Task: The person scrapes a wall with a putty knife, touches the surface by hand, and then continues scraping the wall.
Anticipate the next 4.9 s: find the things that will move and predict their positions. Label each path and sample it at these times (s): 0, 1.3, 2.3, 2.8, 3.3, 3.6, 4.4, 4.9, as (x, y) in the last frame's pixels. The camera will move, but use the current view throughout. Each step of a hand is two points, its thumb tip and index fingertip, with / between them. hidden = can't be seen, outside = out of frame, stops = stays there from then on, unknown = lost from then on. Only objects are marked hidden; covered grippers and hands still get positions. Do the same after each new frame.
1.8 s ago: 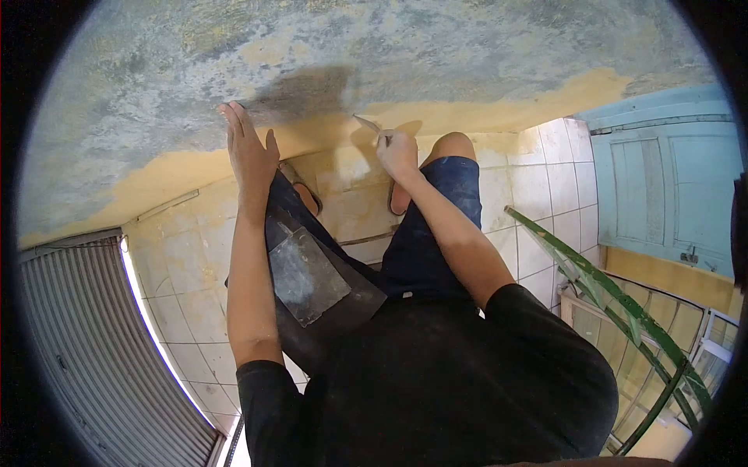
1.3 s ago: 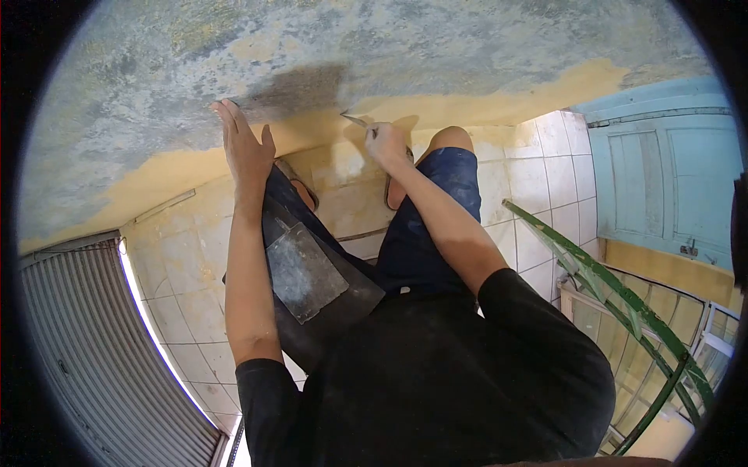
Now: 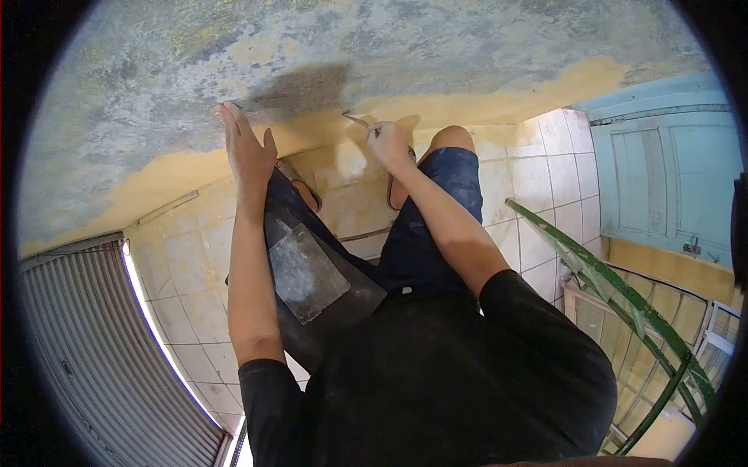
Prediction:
metal putty knife: (367, 125) (375, 122) (370, 122) (368, 124) (367, 123) (365, 123) (365, 124) (367, 146)
right hand: (373, 128)/(373, 126) (380, 127)/(378, 127) (374, 127)/(371, 128) (377, 128)/(376, 128) (375, 128)/(372, 126) (370, 127)/(368, 127) (373, 128)/(371, 127) (376, 151)/(376, 151)

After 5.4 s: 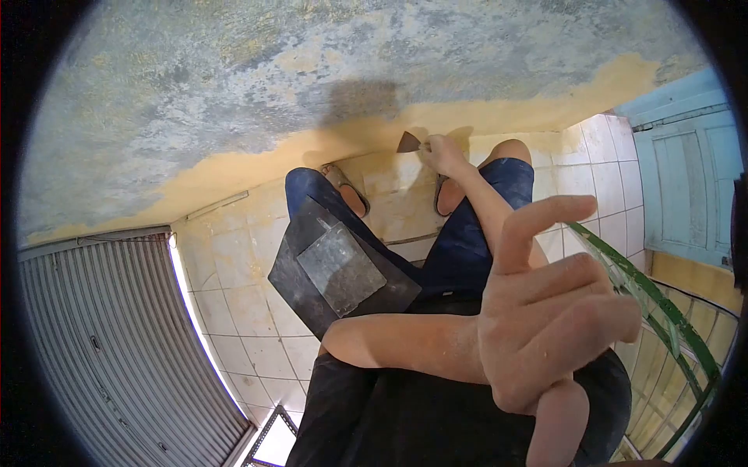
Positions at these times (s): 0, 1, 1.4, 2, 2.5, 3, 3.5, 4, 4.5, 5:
metal putty knife: (416, 145) (427, 133) (422, 136) (414, 131) (408, 135) (407, 134) (406, 135) (406, 133) stops
left hand: (621, 388)/(618, 304) outside/(616, 347) (341, 125)/(335, 133) (311, 136)/(298, 139) (315, 138)/(299, 143) (316, 142)/(303, 145) stops
right hand: (422, 148)/(429, 150) (440, 144)/(439, 135) (431, 158)/(429, 156) (422, 151)/(422, 140) (419, 154)/(417, 140) (417, 152)/(417, 151) (415, 154)/(414, 145) (416, 147)/(417, 142) (415, 153)/(415, 141) (414, 149)/(414, 135)

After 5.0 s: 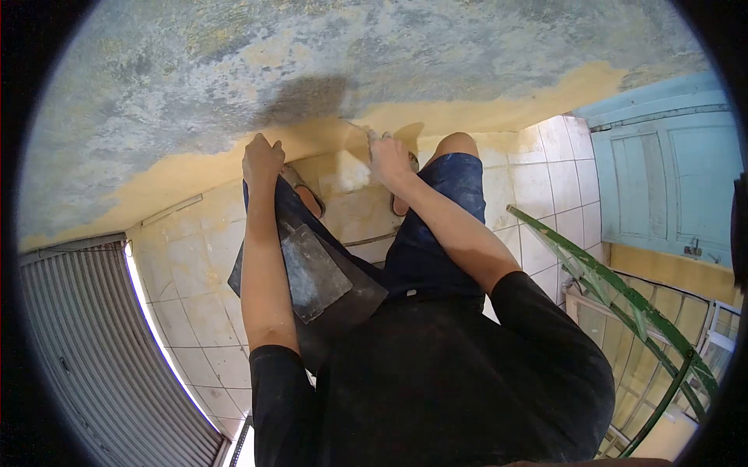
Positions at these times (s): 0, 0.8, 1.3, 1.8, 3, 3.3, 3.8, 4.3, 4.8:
metal putty knife: (363, 130) (361, 132) (371, 130) (364, 130) (401, 128) stops
left hand: (277, 142)/(264, 145) (280, 142)/(267, 144) (278, 145)/(266, 148) (278, 143)/(266, 146) (393, 122)/(391, 124) (403, 121)/(396, 122) stops
right hand: (375, 149)/(375, 135) (373, 151)/(372, 138) (384, 152)/(382, 132) (376, 148)/(375, 136) (409, 138)/(405, 138) (412, 134)/(405, 134) stops

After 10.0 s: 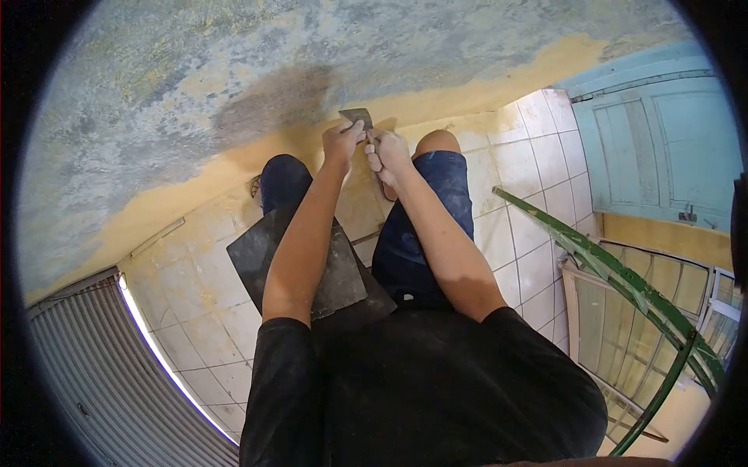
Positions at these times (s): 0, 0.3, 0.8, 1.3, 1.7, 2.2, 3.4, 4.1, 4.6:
left hand: (361, 121)/(356, 122) (364, 125)/(361, 129) (365, 127)/(362, 134) (373, 125)/(371, 128) (374, 125)/(373, 129) (371, 124)/(371, 129) (371, 126)/(368, 130) (369, 125)/(364, 132) (367, 127)/(363, 136)

